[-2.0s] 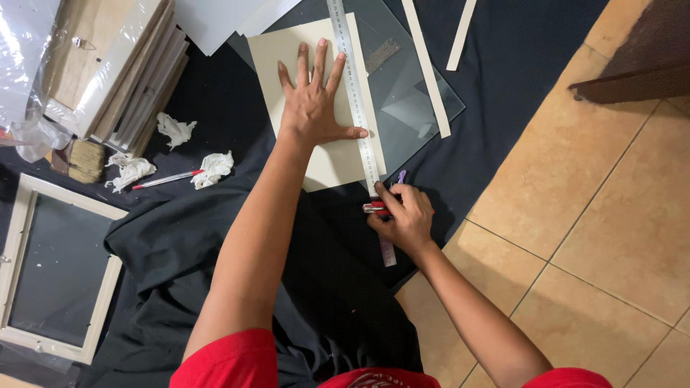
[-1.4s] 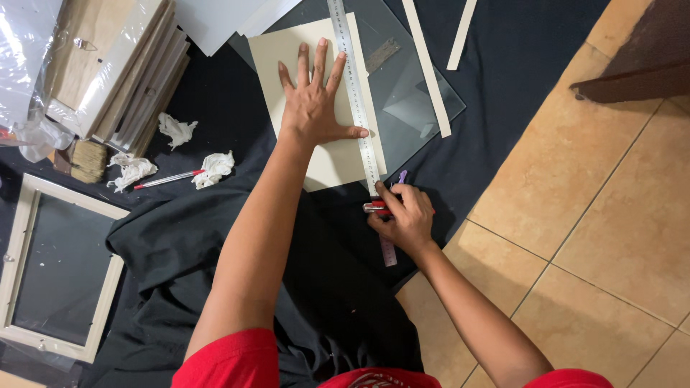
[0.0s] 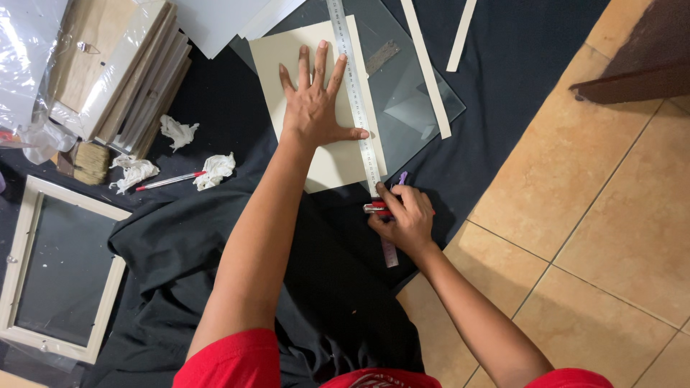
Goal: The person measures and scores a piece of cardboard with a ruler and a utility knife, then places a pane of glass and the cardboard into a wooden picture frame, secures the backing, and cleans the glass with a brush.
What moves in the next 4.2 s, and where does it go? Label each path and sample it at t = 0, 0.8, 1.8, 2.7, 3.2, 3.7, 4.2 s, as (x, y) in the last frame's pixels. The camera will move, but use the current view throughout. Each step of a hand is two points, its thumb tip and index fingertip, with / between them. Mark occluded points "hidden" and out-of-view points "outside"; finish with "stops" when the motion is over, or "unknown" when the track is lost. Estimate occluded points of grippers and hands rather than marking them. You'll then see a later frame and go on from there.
red utility knife: (383, 208) (427, 200) (363, 34) (364, 87) (385, 185) (392, 211) (394, 218)
left hand: (369, 137)/(344, 54) (367, 143)/(344, 56) (366, 152)/(349, 57) stops
right hand: (380, 208)/(380, 185) (428, 187)/(421, 181) (363, 57)/(366, 13) (368, 112)/(362, 72) (391, 212)/(385, 176) (398, 234)/(390, 202) (399, 240)/(393, 211)

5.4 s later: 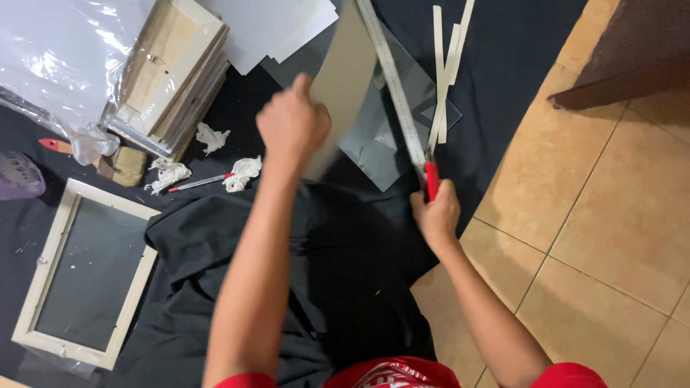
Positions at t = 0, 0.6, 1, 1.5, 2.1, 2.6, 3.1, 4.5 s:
cream cardboard sheet: (340, 86) (344, 127) (342, 115) (338, 112) (339, 112) (341, 108) stops
long steel ruler: (401, 106) (410, 109) (402, 110) (383, 125) (371, 141) (372, 142) (379, 137) (379, 138)
red utility knife: (431, 181) (434, 188) (426, 181) (398, 192) (409, 191) (410, 172) stops
left hand: (315, 111)/(310, 96) (388, 147)/(369, 88) (379, 136)/(346, 85) (374, 132)/(343, 84) (378, 129)/(359, 82) (368, 127)/(358, 74) (375, 122)/(359, 68) (375, 124)/(357, 68)
right hand: (421, 194)/(436, 189) (424, 189)/(438, 190) (413, 187)/(424, 188) (392, 198)/(401, 185) (403, 200)/(409, 198) (383, 189)/(417, 170) (392, 180)/(418, 171) (390, 183)/(420, 169)

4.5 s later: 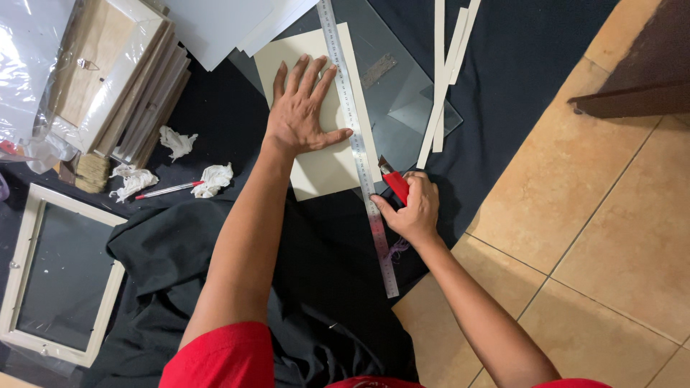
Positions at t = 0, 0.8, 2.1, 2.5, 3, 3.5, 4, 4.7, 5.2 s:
red utility knife: (397, 185) (397, 186) (397, 184) (397, 184) (397, 184) (366, 87) (350, 46) (374, 165) (388, 217)
right hand: (371, 199)/(405, 185) (369, 199)/(405, 185) (371, 197)/(406, 185) (371, 196)/(405, 184) (372, 197)/(405, 182) (363, 99)/(362, 73) (353, 69)/(353, 28) (384, 194)/(377, 150) (390, 248)/(390, 211)

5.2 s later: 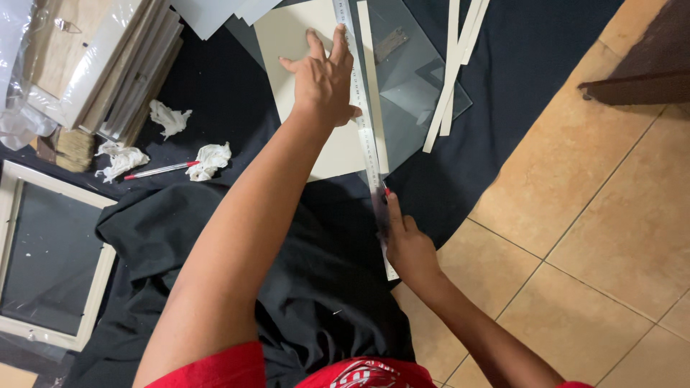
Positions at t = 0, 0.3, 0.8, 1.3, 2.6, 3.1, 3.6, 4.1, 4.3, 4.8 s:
cream cardboard sheet: (313, 91) (311, 95) (311, 108) (149, 179) outside outside (19, 276) outside (37, 260) (17, 281)
long steel ruler: (367, 131) (365, 137) (358, 127) (204, 172) stops
red utility knife: (390, 205) (406, 158) (402, 136) (397, 148) stops
left hand: (363, 117)/(346, 46) (360, 119)/(325, 45) (306, 118)/(264, 108) (173, 229)/(209, 239) outside (3, 358)/outside (42, 328)/outside (13, 340)/(1, 341) (16, 347)/outside (26, 326)/outside
right hand: (391, 235)/(393, 198) (403, 184)/(410, 152) (362, 182)/(375, 161) (392, 183)/(357, 177) outside (36, 217)/(35, 204) (52, 223)/(68, 215) (32, 221)/(43, 212) (53, 223)/(61, 212) (56, 233)/(64, 221)

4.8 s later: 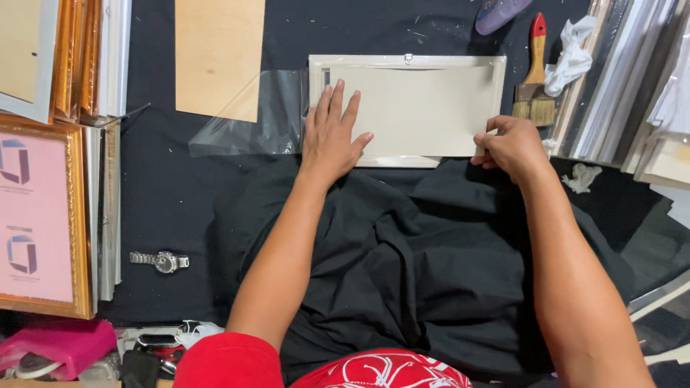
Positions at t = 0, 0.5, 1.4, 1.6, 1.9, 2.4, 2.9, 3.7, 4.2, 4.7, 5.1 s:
cream cardboard sheet: (411, 111) (407, 117) (407, 115) (410, 115) (425, 114) (632, 166) (683, 348) (655, 291) (644, 300) (638, 297) (639, 296)
long steel ruler: (660, 293) (660, 293) hidden hidden hidden hidden hidden (631, 295) (610, 315) (620, 321) (601, 304)
red utility knife: (624, 356) (624, 356) (624, 356) (624, 356) (624, 356) (624, 356) (624, 356) (653, 383) outside outside (588, 382)
thin cream cardboard strip: (677, 359) (677, 359) (677, 359) (677, 359) (677, 359) (677, 359) (684, 365) outside (679, 381) (674, 385) (674, 385)
thin cream cardboard strip: (660, 303) (660, 303) (660, 303) (660, 303) (660, 303) (660, 303) (667, 318) (677, 340) (668, 353) stops
left hand: (370, 134)/(357, 94) (387, 125)/(364, 80) (361, 126)/(309, 82) (357, 124)/(303, 90) (319, 114)/(304, 91) (358, 118)/(311, 79) (594, 358)/(648, 349) (583, 342)/(608, 318) (603, 341)/(614, 316) (596, 331)/(630, 314) (599, 330)/(630, 310)
right hand: (477, 136)/(482, 134) (475, 124)/(480, 142) (461, 132)/(485, 107) (465, 128)/(494, 107) (481, 127)/(502, 113) outside (594, 358)/(595, 361) (614, 357)/(631, 364) outside outside (580, 385)/outside

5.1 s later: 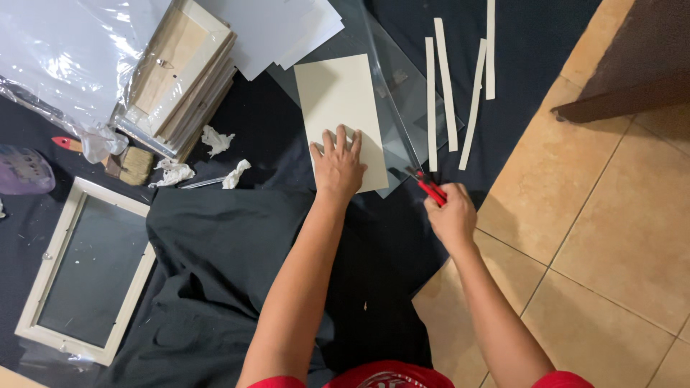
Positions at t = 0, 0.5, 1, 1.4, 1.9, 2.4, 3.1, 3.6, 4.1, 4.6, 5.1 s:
long steel ruler: (399, 121) (383, 133) (374, 138) stops
red utility knife: (430, 190) (402, 188) (394, 203) (383, 207) (385, 209) (386, 211) (386, 211) (387, 211) (404, 138) (377, 59) (372, 72)
left hand: (365, 169)/(355, 135) (365, 169)/(352, 135) (383, 145)/(373, 87) (381, 148)/(368, 85) (384, 145)/(369, 82) (383, 145)/(370, 82) (382, 147)/(364, 79) stops
right hand: (429, 199)/(440, 194) (399, 193)/(403, 185) (394, 195)/(394, 178) (377, 199)/(381, 176) (379, 193)/(384, 181) (381, 193)/(386, 186) (381, 193)/(384, 184) (382, 192)/(385, 183) (402, 146)/(403, 153) (378, 80)/(379, 48) (369, 97)/(371, 62)

